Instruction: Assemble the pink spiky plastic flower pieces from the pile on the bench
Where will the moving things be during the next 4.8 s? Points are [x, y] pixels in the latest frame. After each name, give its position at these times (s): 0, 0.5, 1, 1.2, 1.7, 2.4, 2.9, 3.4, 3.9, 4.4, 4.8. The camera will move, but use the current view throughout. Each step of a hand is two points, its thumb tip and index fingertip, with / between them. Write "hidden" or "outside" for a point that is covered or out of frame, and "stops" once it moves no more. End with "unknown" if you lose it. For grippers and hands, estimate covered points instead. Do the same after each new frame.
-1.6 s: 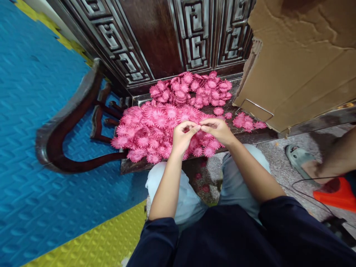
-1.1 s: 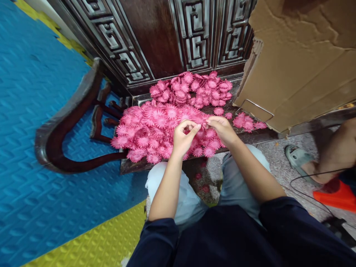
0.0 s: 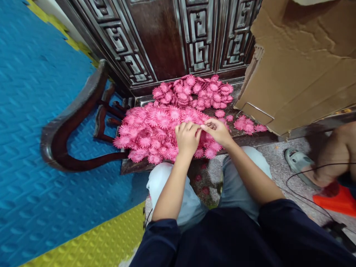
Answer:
pink spiky plastic flower piece: [201, 125] [203, 117] hidden hidden hidden hidden hidden hidden hidden hidden hidden
stack of pink spiky plastic flower pieces: hidden hidden hidden hidden hidden [219, 98] [201, 121] [191, 124] [193, 119] [194, 120] [197, 117]
left hand: [202, 128]/[200, 130] [197, 126]/[195, 119] [193, 125]/[192, 119] [193, 125]/[192, 120] [206, 131]/[207, 126] [203, 128]/[202, 123] [199, 126]/[190, 124] [194, 130]/[187, 131] [192, 122]/[188, 126] [191, 121]/[188, 118] [193, 122]/[192, 120]
right hand: [202, 126]/[205, 126] [208, 117]/[209, 117] unknown

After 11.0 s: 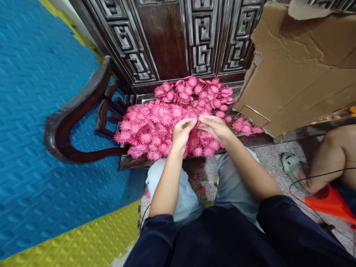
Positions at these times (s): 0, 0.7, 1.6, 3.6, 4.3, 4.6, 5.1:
stack of pink spiky plastic flower pieces: [197, 119] [197, 120] [196, 120] [212, 108] [206, 111] [207, 111] [198, 114]
left hand: [199, 120]/[196, 120] [196, 120]/[196, 121] [196, 119]/[194, 119] [172, 118]/[177, 120] [177, 118]/[175, 118] [181, 121]/[179, 120] [198, 121]/[194, 119]
right hand: [200, 120]/[199, 118] [200, 120]/[198, 119] [199, 124]/[198, 118] [220, 106]/[218, 111] [214, 108]/[215, 111] [215, 108]/[216, 111] [203, 116]/[203, 116]

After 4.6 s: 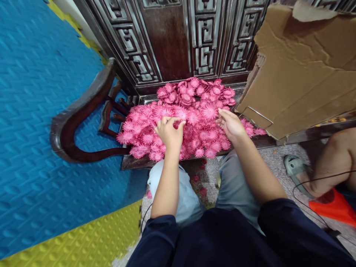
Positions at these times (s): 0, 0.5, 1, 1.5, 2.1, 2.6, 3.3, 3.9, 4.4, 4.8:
stack of pink spiky plastic flower pieces: [210, 113] [200, 115] [201, 119] stops
left hand: [184, 122]/[181, 121] [200, 122]/[197, 121] [200, 122]/[199, 121] [198, 123]/[198, 124] [202, 123]/[200, 122] [196, 125]/[197, 126] [194, 121]/[195, 121] [194, 121]/[195, 120] [196, 122]/[197, 122] [198, 122]/[198, 122]
right hand: [217, 109]/[218, 112] [205, 118]/[205, 117] [201, 122]/[202, 121] [200, 124]/[200, 123] [202, 122]/[203, 120] [200, 123]/[200, 122] [202, 121]/[202, 120] stops

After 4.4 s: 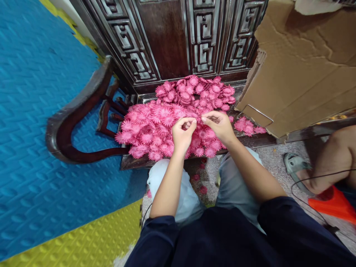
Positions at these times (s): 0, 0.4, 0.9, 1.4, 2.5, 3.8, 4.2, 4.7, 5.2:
stack of pink spiky plastic flower pieces: [199, 119] [200, 119] [202, 119] [203, 121] [204, 119] [201, 118] [201, 119] [201, 119] [206, 112]
left hand: [195, 121]/[196, 121] [197, 121]/[197, 121] [200, 122]/[197, 123] [202, 123]/[198, 124] [200, 122]/[201, 121] [196, 120]/[198, 120] [198, 121]/[197, 124] [200, 120]/[197, 125] [193, 118]/[190, 123]
right hand: [201, 119]/[202, 119] [202, 119]/[202, 118] [204, 118]/[204, 117] [204, 118]/[205, 118] [206, 116]/[208, 115] [203, 117]/[205, 118] [201, 119]/[201, 119] [202, 119]/[202, 120] [210, 112]/[208, 114]

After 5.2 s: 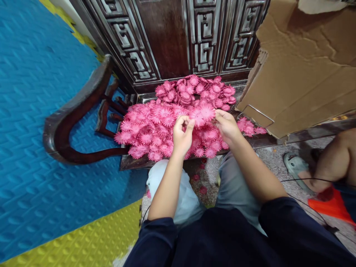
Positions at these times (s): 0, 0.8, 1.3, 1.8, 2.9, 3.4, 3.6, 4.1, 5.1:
stack of pink spiky plastic flower pieces: [207, 113] [203, 116] [201, 119] [202, 118] [212, 107] [205, 112] [203, 113] [201, 118] [200, 120]
left hand: [194, 118]/[191, 124] [183, 120]/[178, 118] [203, 123]/[200, 123] [202, 122]/[202, 122] [160, 120]/[166, 123] [180, 117]/[178, 116] [184, 118]/[182, 117] [202, 122]/[200, 121] [197, 123]/[199, 124]
right hand: [210, 113]/[209, 115] [209, 114]/[209, 115] [204, 120]/[203, 120] [203, 123]/[204, 121] [217, 108]/[216, 110] [212, 112]/[212, 113] [211, 114]/[211, 114] [202, 122]/[203, 120] [201, 123]/[202, 120]

